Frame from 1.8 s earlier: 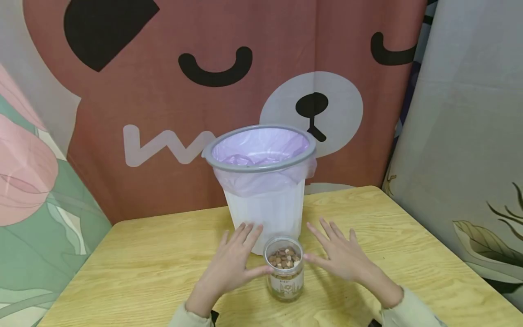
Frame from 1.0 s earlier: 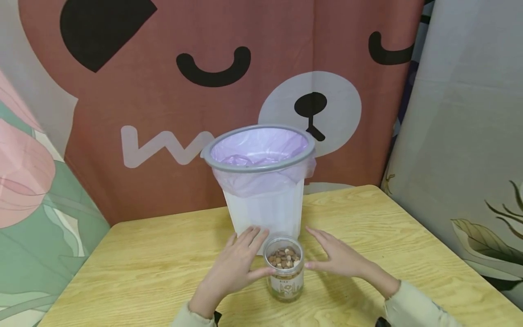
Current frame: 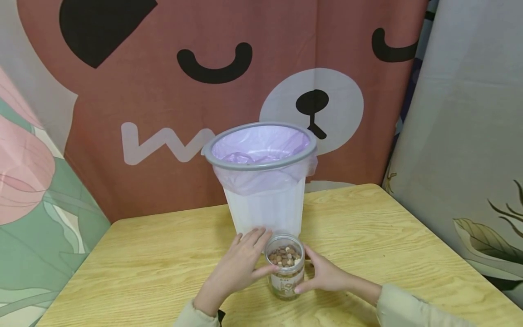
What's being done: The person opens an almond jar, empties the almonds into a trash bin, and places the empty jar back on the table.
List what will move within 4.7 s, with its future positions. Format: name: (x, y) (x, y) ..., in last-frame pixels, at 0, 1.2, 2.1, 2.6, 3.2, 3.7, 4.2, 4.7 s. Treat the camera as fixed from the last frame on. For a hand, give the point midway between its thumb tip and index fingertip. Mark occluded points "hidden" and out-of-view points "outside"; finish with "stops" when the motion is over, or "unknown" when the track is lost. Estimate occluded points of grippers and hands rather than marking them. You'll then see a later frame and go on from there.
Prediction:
clear round jar lid: (284, 251) (285, 251) (283, 250) (279, 252) (276, 259) (280, 260) (283, 259) (284, 257)
left hand: (278, 250) (279, 254) (278, 255) (277, 254) (287, 252) (296, 248) (296, 246) (293, 243)

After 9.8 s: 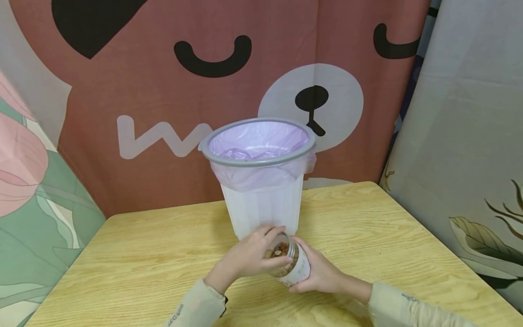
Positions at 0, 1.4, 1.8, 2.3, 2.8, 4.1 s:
clear round jar lid: (279, 252) (279, 250) (279, 250) (280, 249) (280, 248) (274, 241)
left hand: (290, 244) (293, 246) (293, 246) (292, 245) (291, 243) (280, 235)

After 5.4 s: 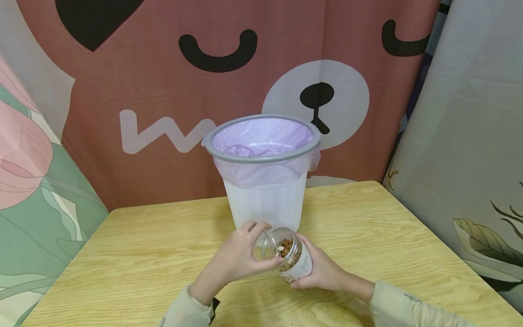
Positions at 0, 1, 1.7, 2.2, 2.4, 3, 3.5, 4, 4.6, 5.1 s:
clear round jar lid: (266, 245) (260, 260) (256, 266) (255, 269) (254, 270) (255, 270) (256, 272) (257, 273) (258, 274) (259, 277)
left hand: (280, 244) (268, 263) (264, 271) (261, 274) (260, 275) (256, 280) (251, 283) (247, 288) (247, 292) (248, 294)

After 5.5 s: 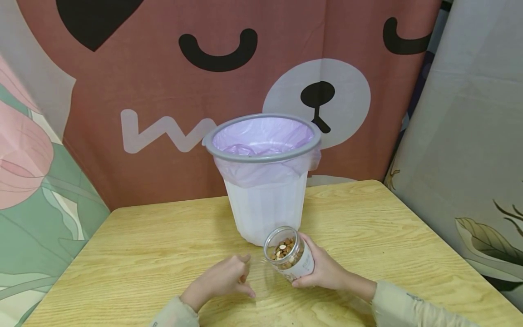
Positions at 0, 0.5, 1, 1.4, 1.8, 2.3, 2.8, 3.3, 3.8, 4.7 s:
left hand: (250, 294) (250, 294) (249, 296) (250, 298) (250, 298) (259, 281) (257, 269) (258, 258) (252, 244) (244, 216)

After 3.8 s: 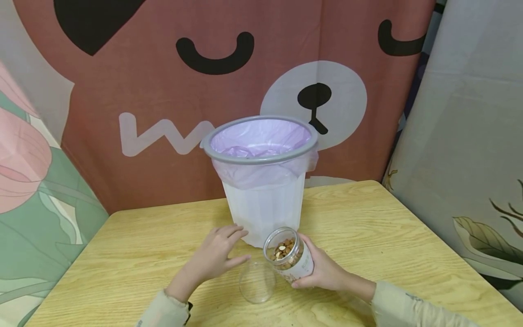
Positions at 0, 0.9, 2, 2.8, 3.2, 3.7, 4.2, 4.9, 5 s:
left hand: (251, 246) (242, 218) (227, 191) (220, 173) (219, 165) (218, 158) (219, 151) stops

